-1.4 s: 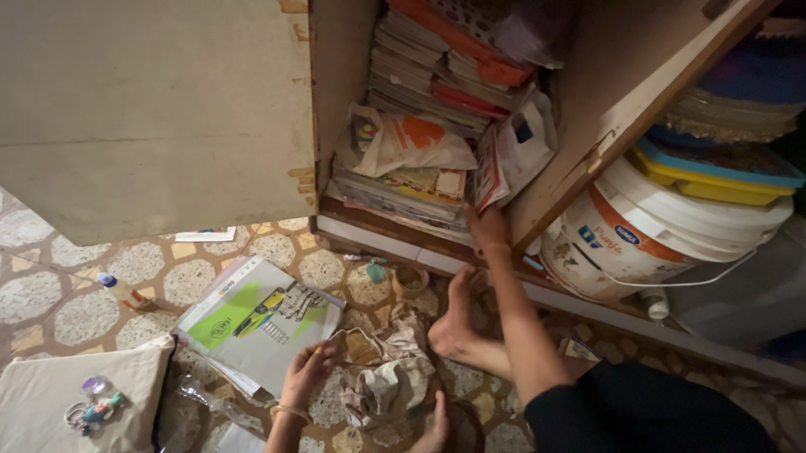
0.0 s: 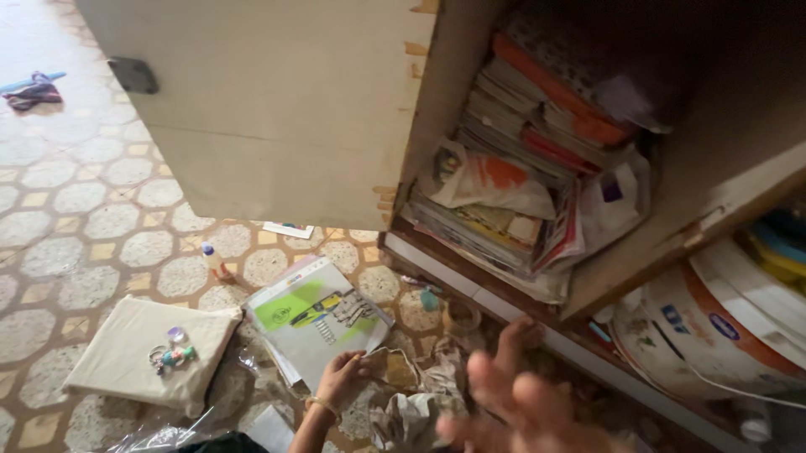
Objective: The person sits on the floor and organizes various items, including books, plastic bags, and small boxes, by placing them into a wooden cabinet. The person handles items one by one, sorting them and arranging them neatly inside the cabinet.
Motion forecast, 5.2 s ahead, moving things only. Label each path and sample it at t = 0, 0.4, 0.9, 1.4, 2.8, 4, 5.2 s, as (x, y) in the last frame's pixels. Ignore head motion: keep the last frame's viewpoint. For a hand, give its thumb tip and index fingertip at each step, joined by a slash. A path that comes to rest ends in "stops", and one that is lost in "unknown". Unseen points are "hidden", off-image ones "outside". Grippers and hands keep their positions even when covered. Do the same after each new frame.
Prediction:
crumpled beige cloth: (416, 400) (411, 395) (413, 395) (415, 399) (410, 405) (398, 388) (402, 351)
left hand: (360, 355)/(365, 350) (354, 352)/(359, 347) (353, 350)/(359, 346) (352, 349)/(358, 345) (312, 341)/(314, 335) (308, 343)/(271, 342) (292, 347)/(254, 337)
right hand: (678, 416)/(540, 330) (646, 419)/(524, 361) (646, 425)/(535, 386) (645, 425)/(546, 416) (392, 365)/(396, 342) (403, 360)/(401, 340) (407, 322)/(415, 296)

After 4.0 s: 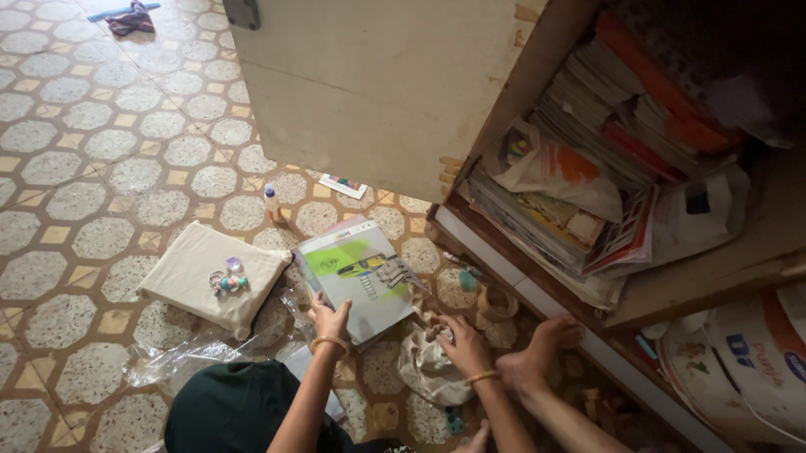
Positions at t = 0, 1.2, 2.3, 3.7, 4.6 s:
crumpled beige cloth: (431, 361) (443, 328) (375, 239) (417, 331) (415, 313)
green notebook with yellow car cover: (360, 277) (366, 292) (373, 291) (370, 299) (369, 299)
left hand: (349, 298)/(316, 288) (334, 298)/(302, 280) (343, 298)/(313, 273) (346, 300)/(317, 272) (344, 299)/(328, 274)
right hand: (438, 337)/(440, 317) (451, 302)/(464, 278) (326, 250)/(334, 229) (388, 329)/(401, 302) (370, 313)/(379, 289)

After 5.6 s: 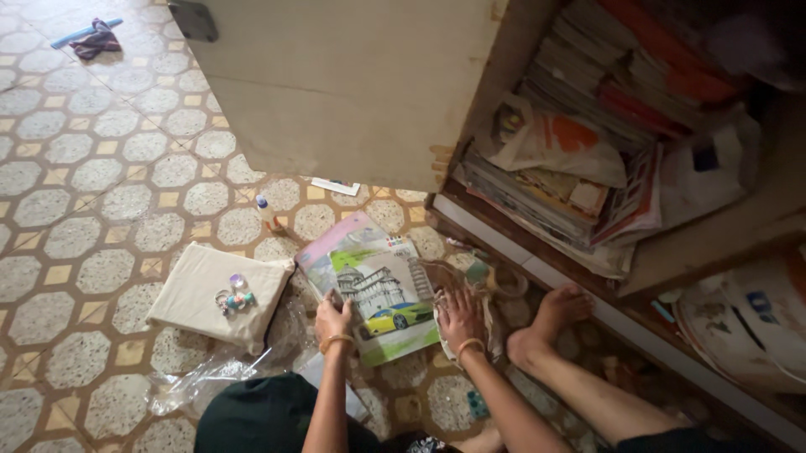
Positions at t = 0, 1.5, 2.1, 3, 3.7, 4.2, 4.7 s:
crumpled beige cloth: (461, 312) (384, 315) (372, 261) (397, 308) (416, 309) stops
green notebook with yellow car cover: (385, 299) (376, 272) (364, 288) (369, 282) (363, 304) stops
colorful picture card: (335, 186) (335, 186) (335, 186) (335, 186) (333, 185) (343, 225) (386, 274)
left hand: (349, 301)/(330, 291) (317, 297)/(311, 297) (327, 293)/(313, 296) (315, 279)/(311, 279) (318, 250)/(319, 250) (329, 252)/(322, 246) (339, 270)/(346, 269)
right hand: (438, 308)/(447, 286) (352, 336)/(347, 311) (328, 270)/(337, 250) (390, 298)/(388, 300) (334, 187)/(339, 177) (326, 269)/(331, 261) (424, 268)/(420, 266)

